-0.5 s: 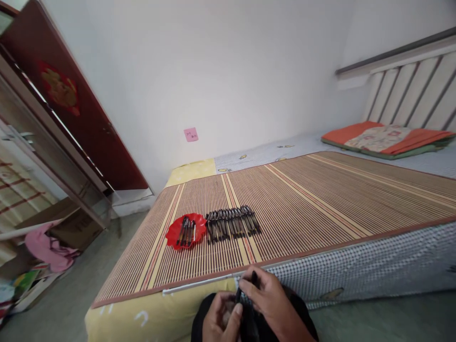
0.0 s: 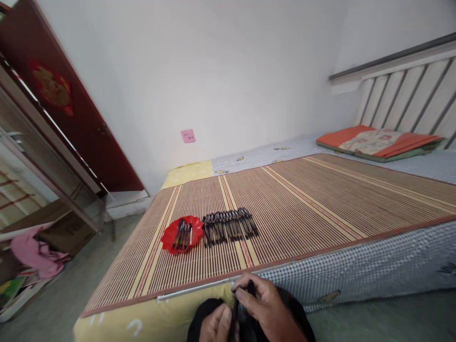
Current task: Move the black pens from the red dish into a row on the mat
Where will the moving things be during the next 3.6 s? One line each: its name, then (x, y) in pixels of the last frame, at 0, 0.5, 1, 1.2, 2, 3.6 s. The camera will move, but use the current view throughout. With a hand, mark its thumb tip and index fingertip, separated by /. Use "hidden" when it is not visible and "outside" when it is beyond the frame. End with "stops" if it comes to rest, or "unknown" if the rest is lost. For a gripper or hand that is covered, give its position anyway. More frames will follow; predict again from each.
black pen: (235, 312) (237, 310) (237, 311) (240, 320) (231, 316) (232, 318)
right hand: (237, 291)/(237, 295) (236, 291)/(242, 298) (237, 288)/(239, 294) (240, 284)/(237, 293) (271, 251)/(274, 253) (255, 276)/(252, 279)

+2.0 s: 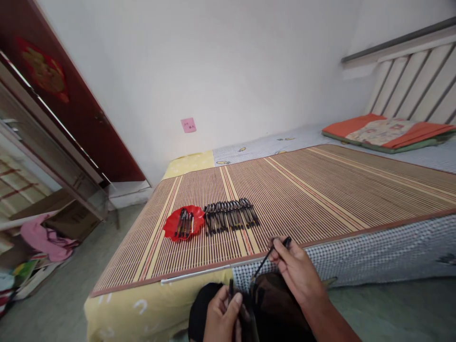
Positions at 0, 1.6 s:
left hand: (242, 292)/(243, 301) (249, 300)/(247, 304)
right hand: (273, 239)/(274, 241) (256, 262)/(253, 265)

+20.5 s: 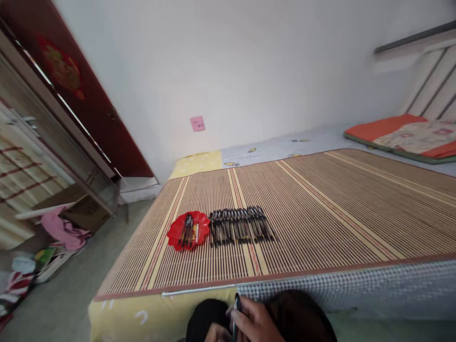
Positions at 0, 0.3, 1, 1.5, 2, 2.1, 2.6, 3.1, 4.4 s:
black pen: (236, 316) (246, 321) (242, 339) (239, 336) (241, 337) outside outside outside outside
right hand: (233, 302)/(229, 316) (241, 308)/(247, 327) (269, 273)/(265, 275) (241, 311)/(247, 323) (242, 320)/(245, 329) (243, 321)/(243, 330) (247, 323)/(243, 331) (247, 318)/(244, 325) (266, 281)/(262, 280)

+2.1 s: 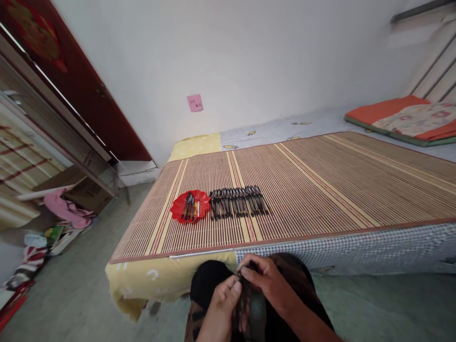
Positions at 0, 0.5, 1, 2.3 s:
black pen: (239, 285) (240, 301) (242, 297) (235, 285)
right hand: (240, 269)/(240, 277) (243, 271)/(240, 278) (243, 268)/(241, 274) (260, 240)/(257, 241)

